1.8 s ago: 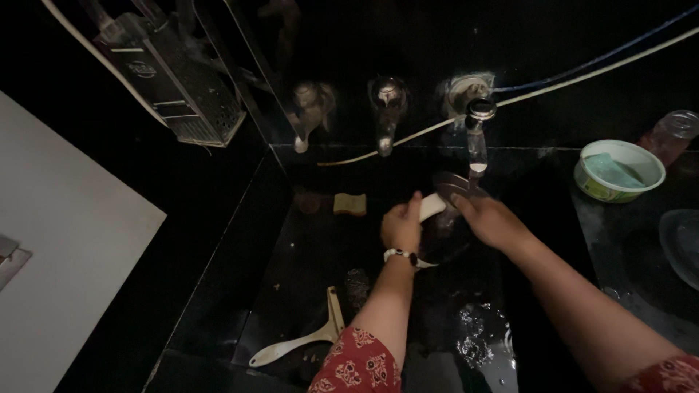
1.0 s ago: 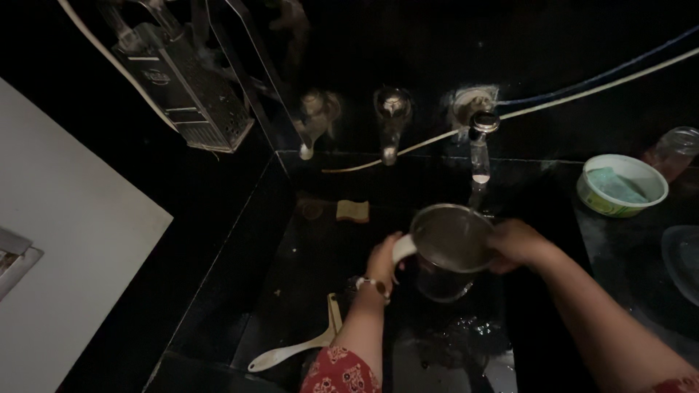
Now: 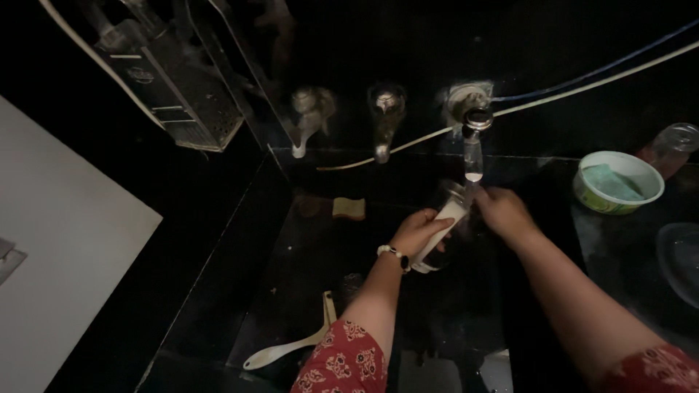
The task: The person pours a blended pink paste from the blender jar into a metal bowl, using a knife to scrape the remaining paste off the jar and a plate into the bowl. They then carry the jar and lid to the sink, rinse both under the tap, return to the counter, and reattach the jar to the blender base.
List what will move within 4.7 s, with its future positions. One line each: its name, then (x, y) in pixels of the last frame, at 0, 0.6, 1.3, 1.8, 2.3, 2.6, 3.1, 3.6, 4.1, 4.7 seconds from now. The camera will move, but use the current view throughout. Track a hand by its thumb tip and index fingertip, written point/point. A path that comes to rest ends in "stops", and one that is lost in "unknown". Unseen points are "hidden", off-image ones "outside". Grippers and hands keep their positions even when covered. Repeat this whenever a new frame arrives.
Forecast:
steel blender jar with white handle: (448, 225) (446, 239) (425, 256) (397, 244) (468, 249) (467, 253) (418, 261) (360, 261) (350, 267) (404, 297)
grey domed blender lid: (679, 262) (679, 262) (679, 262) (679, 262) (679, 262) (679, 262) (524, 254) (443, 238) (470, 276) (488, 279)
left hand: (449, 220)/(447, 224) (420, 215)/(423, 228) (428, 220)/(431, 236) (466, 229)/(453, 228) (478, 224)/(454, 233) (451, 211)/(448, 234) (442, 248)/(419, 251) (419, 257)/(407, 249) (413, 283)/(399, 263) (372, 248)/(376, 267)
right hand: (476, 191)/(478, 201) (459, 213)/(457, 229) (458, 210)/(458, 209) (468, 201)/(462, 206) (590, 228)/(642, 212) (634, 259)/(689, 260) (526, 251)/(532, 247) (467, 200)/(466, 194) (502, 241)/(492, 246) (503, 258)/(493, 255)

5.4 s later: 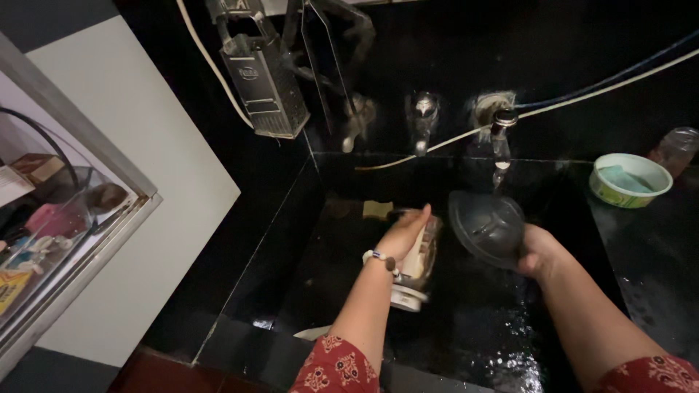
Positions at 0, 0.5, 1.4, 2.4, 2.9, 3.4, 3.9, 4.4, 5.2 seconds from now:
steel blender jar with white handle: (417, 260) (433, 266) (437, 264) (405, 298) outside hidden hidden hidden hidden
grey domed blender lid: (487, 227) (458, 216) (448, 207) (546, 304) hidden hidden hidden hidden hidden
left hand: (431, 207)/(431, 219) (435, 216)/(443, 222) (427, 206)/(436, 210) (393, 346)/(337, 312) outside unknown
right hand: (510, 223)/(491, 224) (506, 193)/(496, 197) (516, 137)/(515, 156) (441, 202)/(428, 214) outside unknown

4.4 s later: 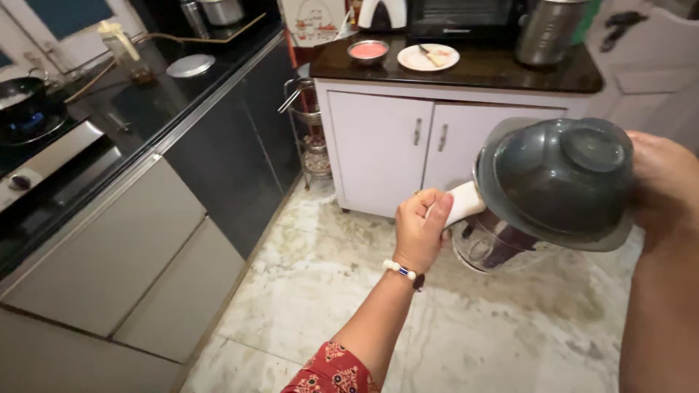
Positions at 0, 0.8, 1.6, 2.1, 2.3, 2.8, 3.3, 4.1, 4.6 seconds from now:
steel blender jar with white handle: (502, 235) (360, 73) (335, 47) (306, 13) (312, 12) (335, 15) (340, 27) (329, 10) (329, 10)
grey domed blender lid: (559, 181) (423, 45) (417, 29) (384, 19) (376, 12) (381, 2) (369, 16) (352, 3) (349, 2)
left hand: (447, 195)/(447, 214) (318, 65)/(324, 80) (353, 26)/(337, 27) outside/(284, 2) outside/(291, 9) (307, 10)/(315, 16) (321, 17)/(327, 25) outside outside
right hand: (600, 140)/(585, 143) (421, 34)/(417, 37) (414, 14)/(411, 19) (387, 16)/(385, 21) (380, 12)/(379, 17) outside outside/(383, 3) (377, 1)/(376, 7) outside/(367, 2)

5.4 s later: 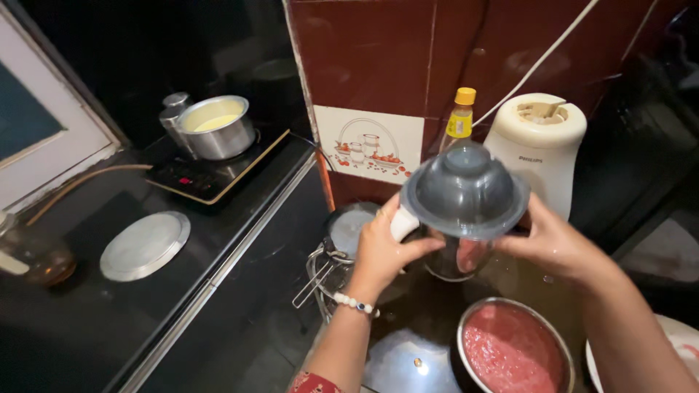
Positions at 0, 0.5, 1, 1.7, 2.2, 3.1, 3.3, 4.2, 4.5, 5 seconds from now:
steel blender jar with white handle: (459, 242) (528, 126) (604, 40) (580, 51) (567, 51) (560, 55) (565, 57) (566, 51) (570, 61) (567, 63)
grey domed blender lid: (465, 190) (551, 33) outside outside outside outside outside outside outside outside
left hand: (441, 242)/(413, 190) (497, 112)/(467, 49) (554, 15)/outside (543, 22)/outside (548, 24)/outside (536, 6)/outside (536, 4)/outside (564, 25)/(512, 22) (557, 26)/(521, 10) (565, 61)/(511, 42)
right hand: (492, 243)/(489, 189) (580, 109)/(591, 48) (627, 10)/outside (575, 39)/outside (564, 35)/outside (564, 49)/(607, 25) (562, 51)/(608, 30) (576, 56)/(614, 47) (578, 65)/(605, 65) (607, 59)/(607, 55)

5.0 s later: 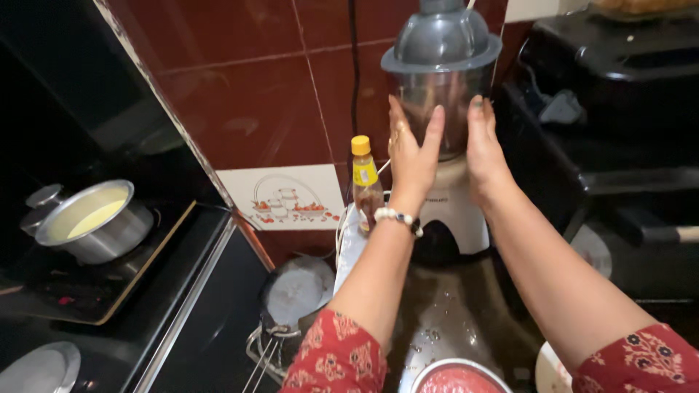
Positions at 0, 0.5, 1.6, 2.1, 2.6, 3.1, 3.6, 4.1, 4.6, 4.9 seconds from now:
steel blender jar with white handle: (443, 111) (440, 107) (432, 124) stops
metal bowl of pink paste: (461, 379) (461, 379) (461, 379) (461, 379) (461, 379) (461, 379) (461, 379) outside outside outside
white plate with pink smears: (552, 369) (552, 369) (552, 369) (552, 369) (552, 369) (552, 369) (552, 369) (552, 369) (552, 369) outside
left hand: (439, 113)/(389, 96) (452, 139)/(390, 107) (443, 130)/(393, 53) (434, 145)/(414, 56) (438, 149)/(409, 60) (453, 209)/(427, 167) (403, 376)/(395, 367) outside (419, 392)/outside outside
right hand: (476, 105)/(478, 95) (468, 115)/(479, 109) (460, 103)/(490, 36) (449, 109)/(445, 27) (448, 138)/(450, 59) (463, 193)/(472, 143) (512, 378)/(503, 358) outside (666, 370)/(678, 343) (632, 385)/(626, 351)

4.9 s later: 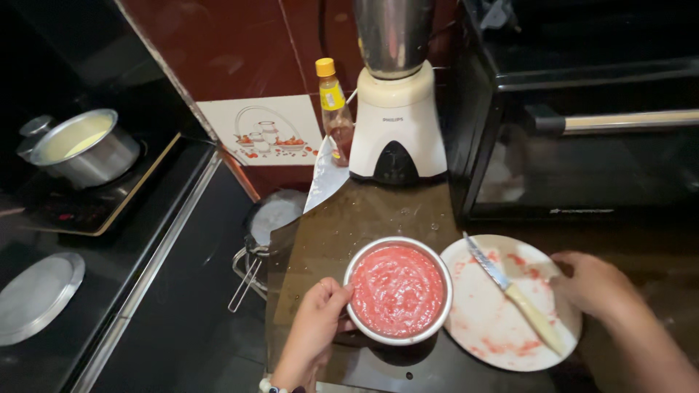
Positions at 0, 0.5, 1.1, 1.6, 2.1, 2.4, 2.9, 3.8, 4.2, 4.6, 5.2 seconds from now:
metal bowl of pink paste: (398, 290) (351, 305) (330, 304) (375, 284) (385, 278) (389, 279) (387, 280) (404, 273) (408, 285) stops
white plate with pink smears: (511, 302) (417, 284) (401, 298) (401, 298) (401, 298) (401, 298) (401, 298) (406, 294) (411, 300) (413, 311) (413, 311)
knife with cream handle: (511, 291) (511, 291) (374, 271) (429, 237) (436, 242) (420, 249) (441, 248) (460, 316) (460, 323) (459, 332) hidden
left hand: (347, 284)/(344, 298) (317, 295)/(316, 308) (301, 297)/(298, 308) (348, 276)/(344, 283) (373, 283)/(339, 253) (413, 317)/(354, 250) (396, 313)/(336, 262) (346, 271)/(346, 260) (354, 278)/(352, 268) (387, 276)/(364, 246) (411, 316)/(368, 254)
right hand: (553, 281)/(556, 256) (439, 253)/(439, 236) (402, 286)/(409, 265) (443, 254)/(442, 259) (455, 254)/(451, 246) (436, 263)/(433, 241) (458, 256)/(456, 247) (478, 291)/(477, 285) (474, 301)/(477, 297) (447, 291)/(468, 254) (420, 314)/(452, 256)

